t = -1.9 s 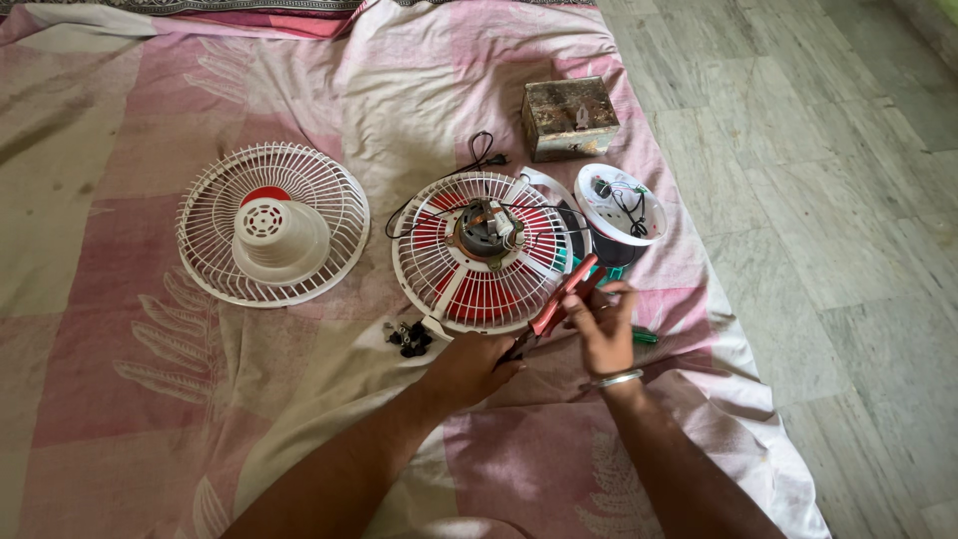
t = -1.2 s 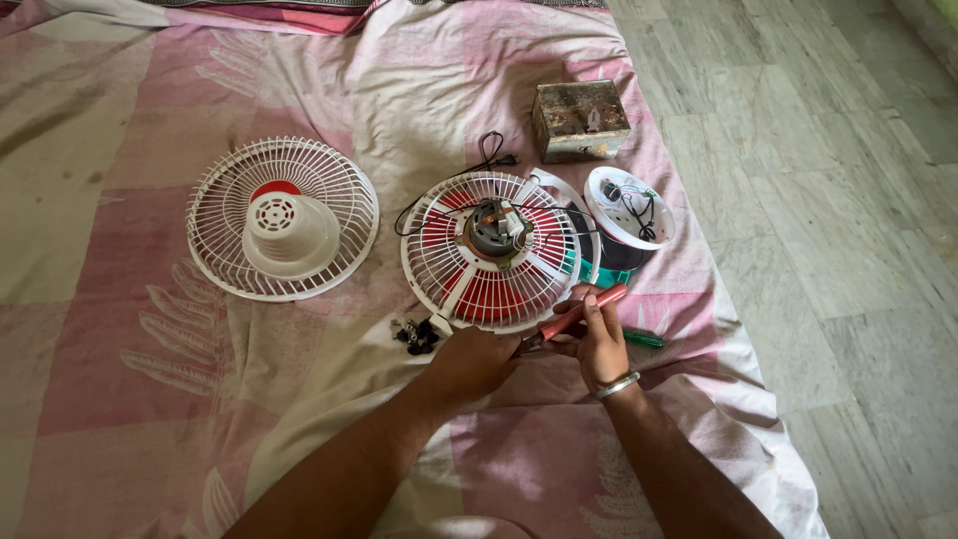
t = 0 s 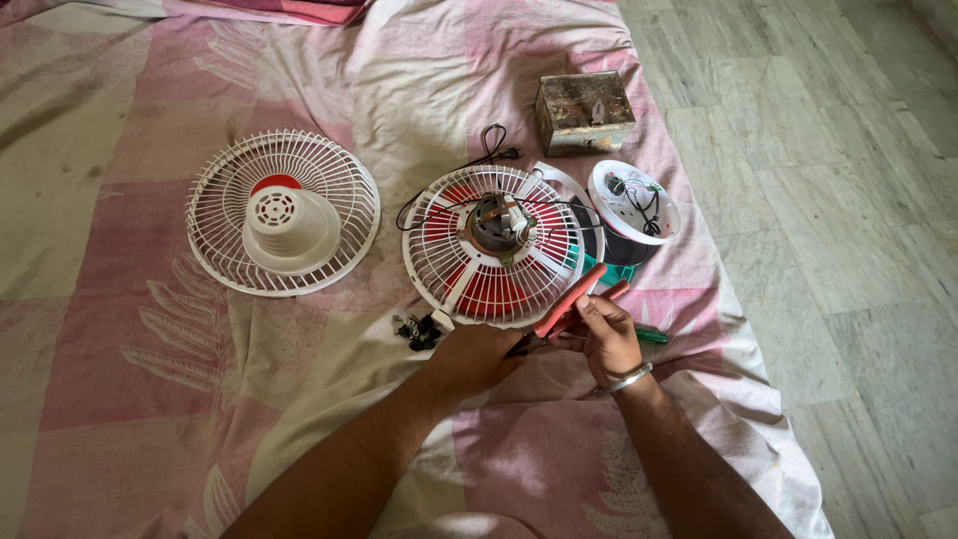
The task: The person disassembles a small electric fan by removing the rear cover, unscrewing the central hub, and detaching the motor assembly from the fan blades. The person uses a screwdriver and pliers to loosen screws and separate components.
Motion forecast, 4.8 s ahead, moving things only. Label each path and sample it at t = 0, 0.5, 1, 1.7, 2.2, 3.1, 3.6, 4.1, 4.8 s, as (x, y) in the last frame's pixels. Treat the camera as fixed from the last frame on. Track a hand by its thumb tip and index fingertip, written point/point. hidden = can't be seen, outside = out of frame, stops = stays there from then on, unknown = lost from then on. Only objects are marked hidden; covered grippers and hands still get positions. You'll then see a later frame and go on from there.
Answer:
red-handled pliers: (557, 320) (563, 311) (548, 234) (520, 235) (519, 236) (512, 215) (497, 215) (492, 215) (502, 225)
left hand: (522, 364)/(513, 352) (525, 370)/(513, 333) (489, 366)/(481, 323) (495, 360)/(480, 319) (506, 259)/(489, 213) (495, 203)/(493, 203) (489, 205)/(492, 205) (486, 210)/(494, 192) (493, 220)/(496, 213)
right hand: (587, 302)/(570, 303) (591, 293)/(577, 294) (560, 215)/(557, 208) (517, 218)/(528, 203) (528, 216)/(540, 196) (529, 220)/(528, 179) (510, 176)/(515, 178) (502, 212)/(516, 164) (499, 192)/(497, 180)

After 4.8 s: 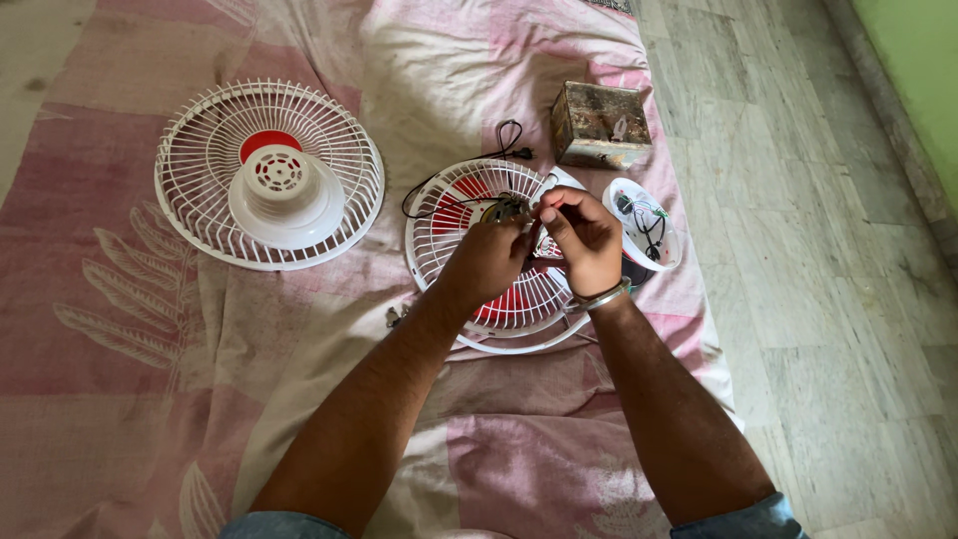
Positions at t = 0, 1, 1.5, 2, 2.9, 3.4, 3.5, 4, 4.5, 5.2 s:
left hand: (527, 238)/(528, 231) (494, 307)/(453, 233) stops
right hand: (546, 214)/(546, 201) (546, 217)/(545, 207) (545, 219)/(554, 194) (554, 208)/(556, 198) (537, 232)/(568, 203) (547, 217)/(551, 210) (531, 227)/(534, 215) (530, 227)/(549, 198) (536, 228)/(541, 207) (550, 228)/(550, 212)

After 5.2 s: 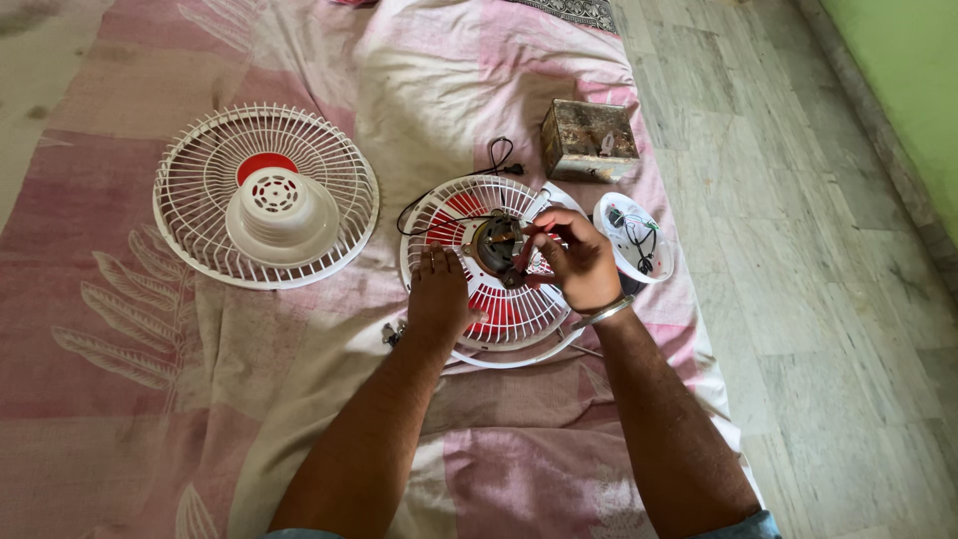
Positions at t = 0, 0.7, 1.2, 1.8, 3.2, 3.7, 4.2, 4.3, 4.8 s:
right hand: (539, 239)/(539, 225) (534, 240)/(537, 228) (560, 233)/(579, 212) (535, 243)/(523, 228) (541, 239)/(555, 217) (538, 237)/(555, 210) (552, 231)/(539, 223) (538, 241)/(527, 228) (543, 247)/(549, 234)

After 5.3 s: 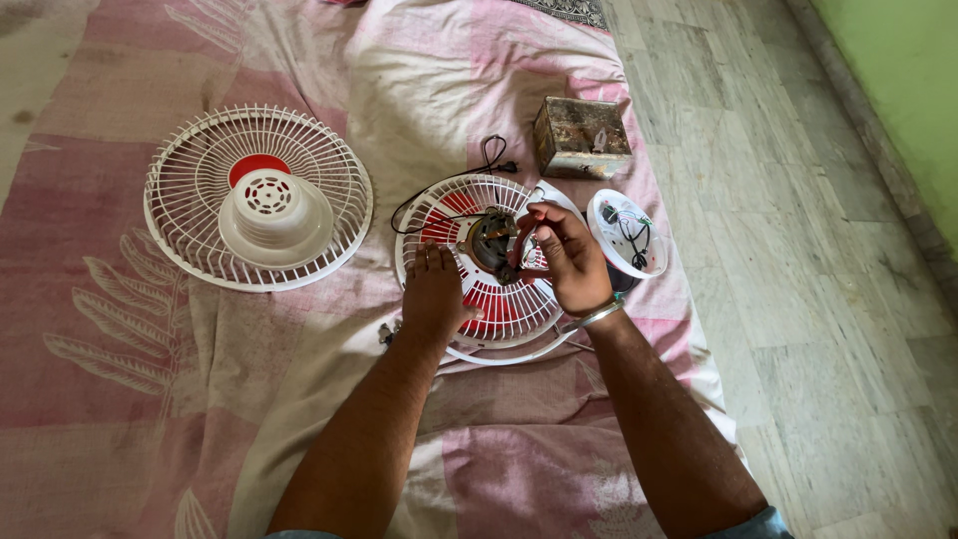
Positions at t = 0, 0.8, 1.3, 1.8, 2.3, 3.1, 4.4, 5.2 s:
right hand: (542, 230)/(531, 208) (525, 241)/(526, 236) (545, 244)/(536, 223) (539, 234)/(531, 228) (535, 247)/(518, 231) (531, 234)/(535, 236) (526, 239)/(513, 242) (521, 237)/(530, 224)

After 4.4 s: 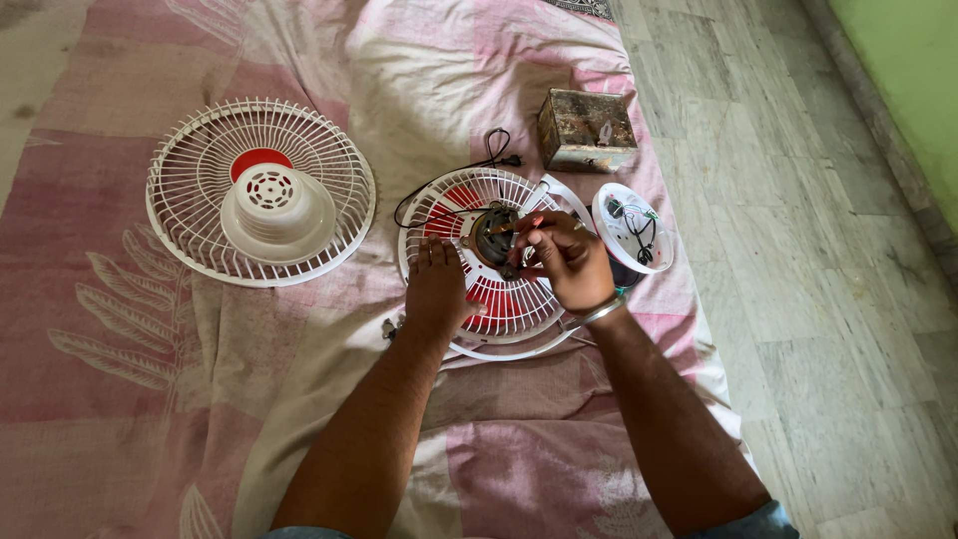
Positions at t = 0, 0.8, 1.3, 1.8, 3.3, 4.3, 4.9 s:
right hand: (531, 235)/(518, 238) (526, 233)/(535, 220) (520, 250)/(510, 251) (527, 250)/(529, 217) (542, 234)/(547, 226) (520, 243)/(531, 211) (511, 260)/(499, 251)

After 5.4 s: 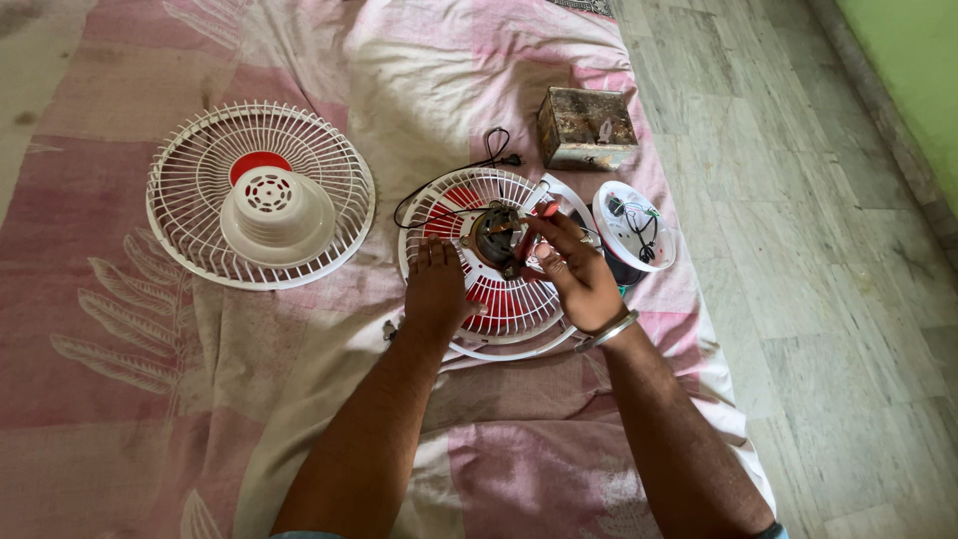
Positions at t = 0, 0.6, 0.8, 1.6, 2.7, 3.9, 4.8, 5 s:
right hand: (543, 250)/(529, 223) (535, 235)/(547, 210) (526, 234)/(545, 211) (523, 271)/(514, 237) (543, 264)/(532, 234) (519, 272)/(522, 228) (534, 256)/(526, 246) (520, 266)/(510, 249)

